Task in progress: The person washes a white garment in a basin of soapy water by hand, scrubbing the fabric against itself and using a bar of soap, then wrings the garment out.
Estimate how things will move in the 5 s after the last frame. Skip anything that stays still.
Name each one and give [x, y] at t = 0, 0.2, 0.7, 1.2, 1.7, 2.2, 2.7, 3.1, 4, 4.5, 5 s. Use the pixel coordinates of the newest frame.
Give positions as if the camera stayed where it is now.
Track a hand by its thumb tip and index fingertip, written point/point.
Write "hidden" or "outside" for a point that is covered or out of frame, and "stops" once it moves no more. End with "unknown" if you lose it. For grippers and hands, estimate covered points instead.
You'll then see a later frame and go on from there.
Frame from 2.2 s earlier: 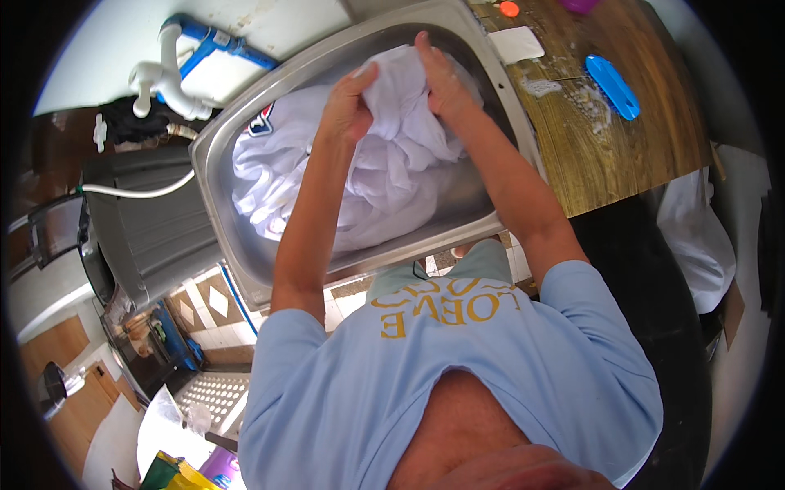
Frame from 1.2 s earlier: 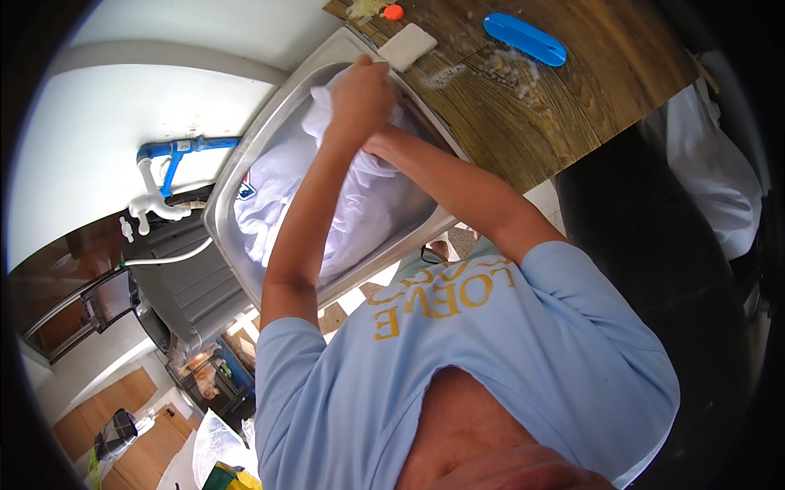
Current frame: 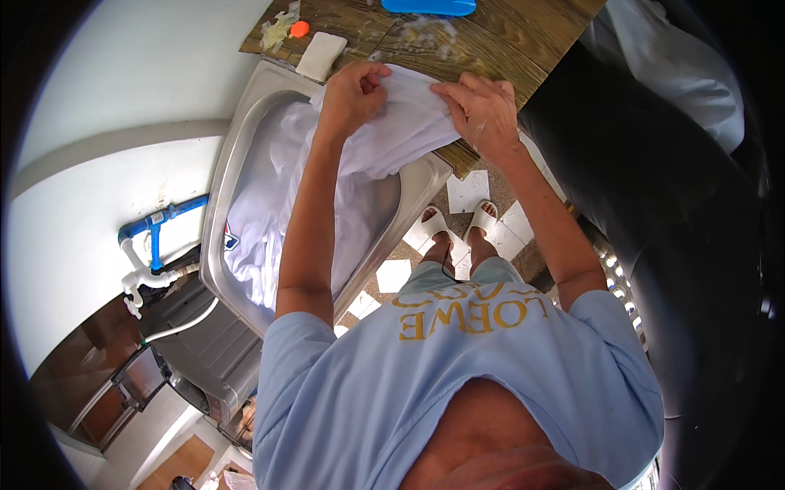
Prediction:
left hand: [382, 85]/[385, 75] [382, 82]/[382, 75] [392, 70]/[387, 68] [393, 69]/[388, 64] [393, 66]/[388, 62] [397, 68]/[388, 63] [390, 69]/[381, 61] stops

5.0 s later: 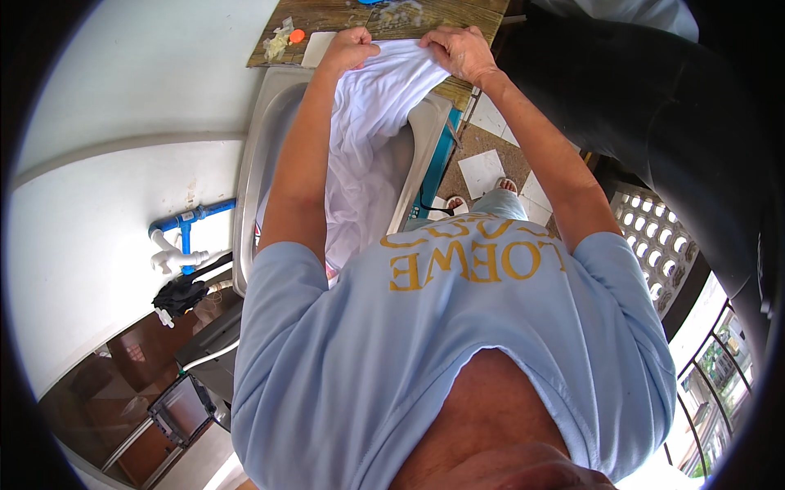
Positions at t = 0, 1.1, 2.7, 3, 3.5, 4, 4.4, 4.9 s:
white garment: [358, 149] [356, 149] [365, 135] [366, 138] [378, 138] [383, 130] [374, 136] [372, 145]
left hand: [380, 51]/[370, 48] [378, 50]/[368, 46] [388, 31]/[390, 27] [389, 36]/[398, 33] [400, 61]/[403, 41] [411, 53]/[397, 39] [403, 42]/[392, 39] [412, 46]/[393, 44]
right hand: [435, 48]/[428, 43] [434, 45]/[427, 43] [450, 49]/[436, 17] [450, 55]/[436, 48] [455, 67]/[445, 58] stops

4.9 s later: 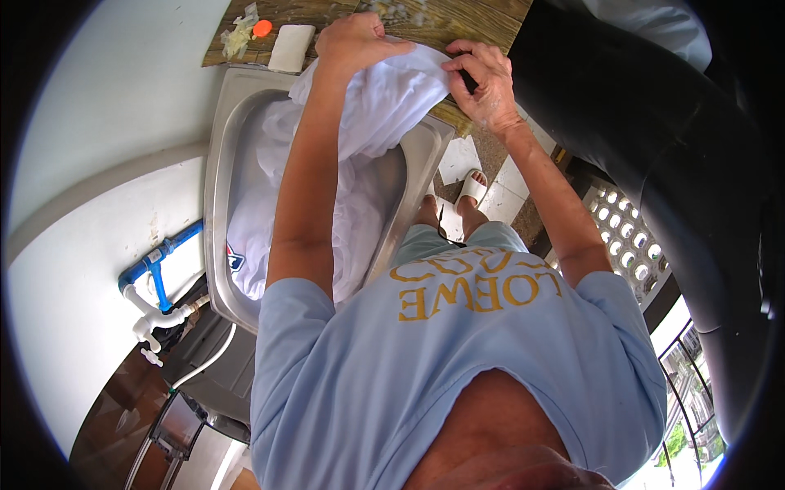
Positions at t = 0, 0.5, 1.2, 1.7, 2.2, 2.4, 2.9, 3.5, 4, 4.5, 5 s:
white garment: [350, 165] [345, 172] [344, 171] [350, 170] [344, 171] [349, 169] [352, 172] [345, 168] [337, 177] [334, 175] [297, 230]
left hand: [400, 46]/[375, 40] [384, 39]/[363, 36] [385, 58]/[367, 38] [387, 55]/[375, 38] [385, 49]/[363, 38] [397, 50]/[370, 36] [412, 54]/[371, 33] [378, 43]/[358, 31] [350, 34]/[347, 25] [324, 40]/[323, 39] [234, 121]/[236, 120]

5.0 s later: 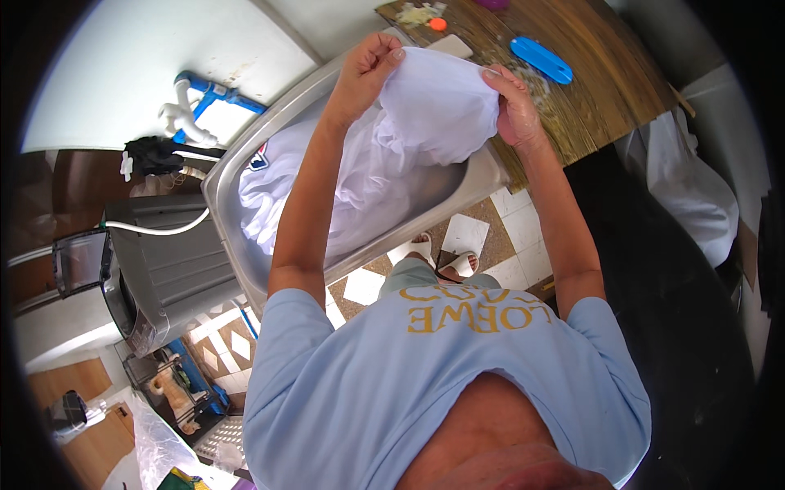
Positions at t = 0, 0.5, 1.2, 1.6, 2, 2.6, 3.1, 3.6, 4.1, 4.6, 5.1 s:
white garment: [362, 159] [354, 181] [330, 172] [337, 170] [339, 167] [350, 177] [346, 176] [339, 180] [347, 179] [336, 176] [349, 175]
left hand: [400, 54]/[401, 55] [372, 116]/[367, 115] [399, 87]/[392, 95] [380, 73]/[377, 77] [390, 77]/[388, 77] [329, 87]/[337, 113] [315, 91]/[328, 112] [373, 77]/[368, 82] [376, 76]/[374, 74] [371, 77]/[372, 79] [347, 76]/[344, 99]
right hand: [485, 73]/[479, 72] [398, 99]/[402, 95] [396, 83]/[387, 95] [387, 77]/[375, 90] [395, 77]/[386, 88] [389, 67]/[382, 84] [368, 71]/[370, 84] [385, 75]/[367, 91] [382, 75]/[365, 90] [390, 75]/[371, 89] [385, 72]/[375, 90]

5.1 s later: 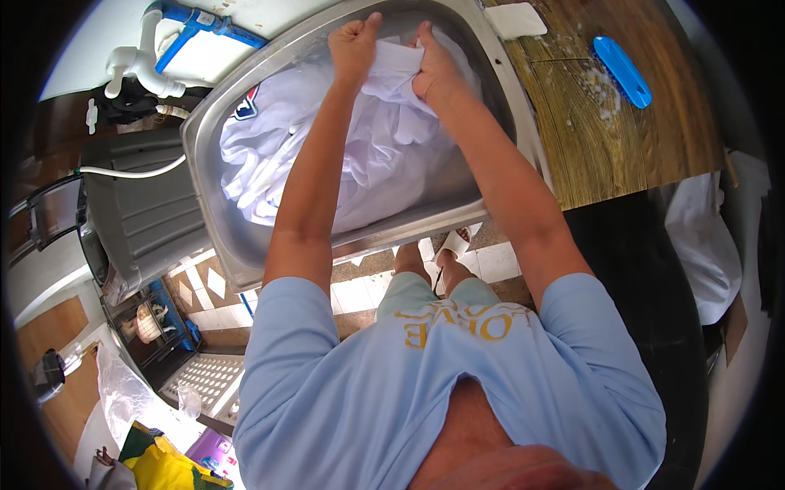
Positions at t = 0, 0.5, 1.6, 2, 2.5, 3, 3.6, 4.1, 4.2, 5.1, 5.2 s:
white garment: [356, 137] [353, 146] [335, 142] [330, 141] [335, 131] [354, 140] [327, 140] [343, 145] [350, 137] [345, 137] [339, 138]
left hand: [377, 18]/[368, 44] [410, 35]/[407, 36] [309, 59]/[329, 60] [271, 53]/[293, 54] [291, 43]/[310, 47] [372, 65]/[359, 67] [415, 29]/[413, 45] [372, 25]/[373, 38] [341, 15]/[356, 32] [338, 38]/[338, 67] [334, 48]/[336, 75]
right hand: [427, 23]/[409, 41] [421, 32]/[392, 42] [381, 34]/[378, 54] [380, 79]/[398, 79] [409, 40]/[439, 39] [417, 57]/[426, 57] [418, 42]/[396, 47] [405, 29]/[392, 49] [414, 24]/[401, 43] [434, 18]/[423, 41] [435, 14]/[422, 36]

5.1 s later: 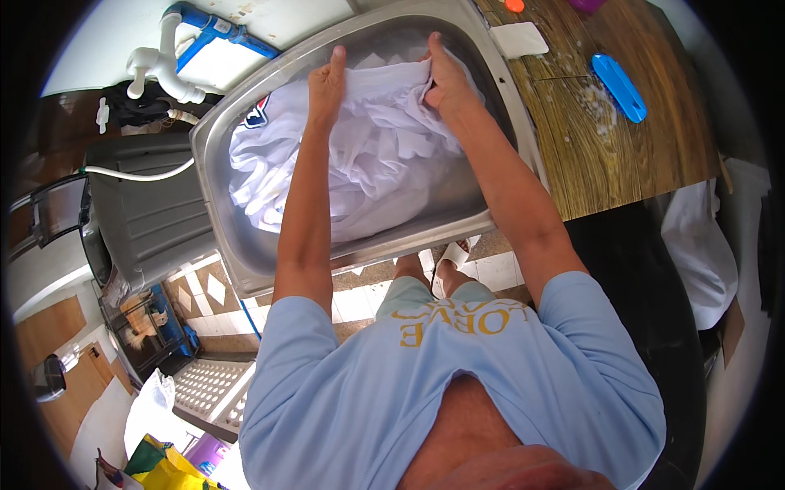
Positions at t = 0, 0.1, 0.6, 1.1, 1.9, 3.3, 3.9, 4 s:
white garment: [350, 149] [344, 151] [333, 151] [356, 163] [354, 154] [343, 145] [344, 146] [346, 150]
left hand: [343, 53]/[343, 81] [339, 63]/[341, 89] [407, 128]/[406, 115] [470, 177]/[485, 152] [368, 81]/[353, 89] [321, 60]/[336, 67] [333, 59]/[342, 69] [342, 62]/[348, 73]
right hand: [435, 33]/[425, 55] [437, 29]/[424, 51] [462, 16]/[448, 43] [461, 9]/[447, 37] [408, 65]/[415, 62] [399, 21]/[401, 49] [406, 56]/[411, 58] [408, 60]/[415, 59]

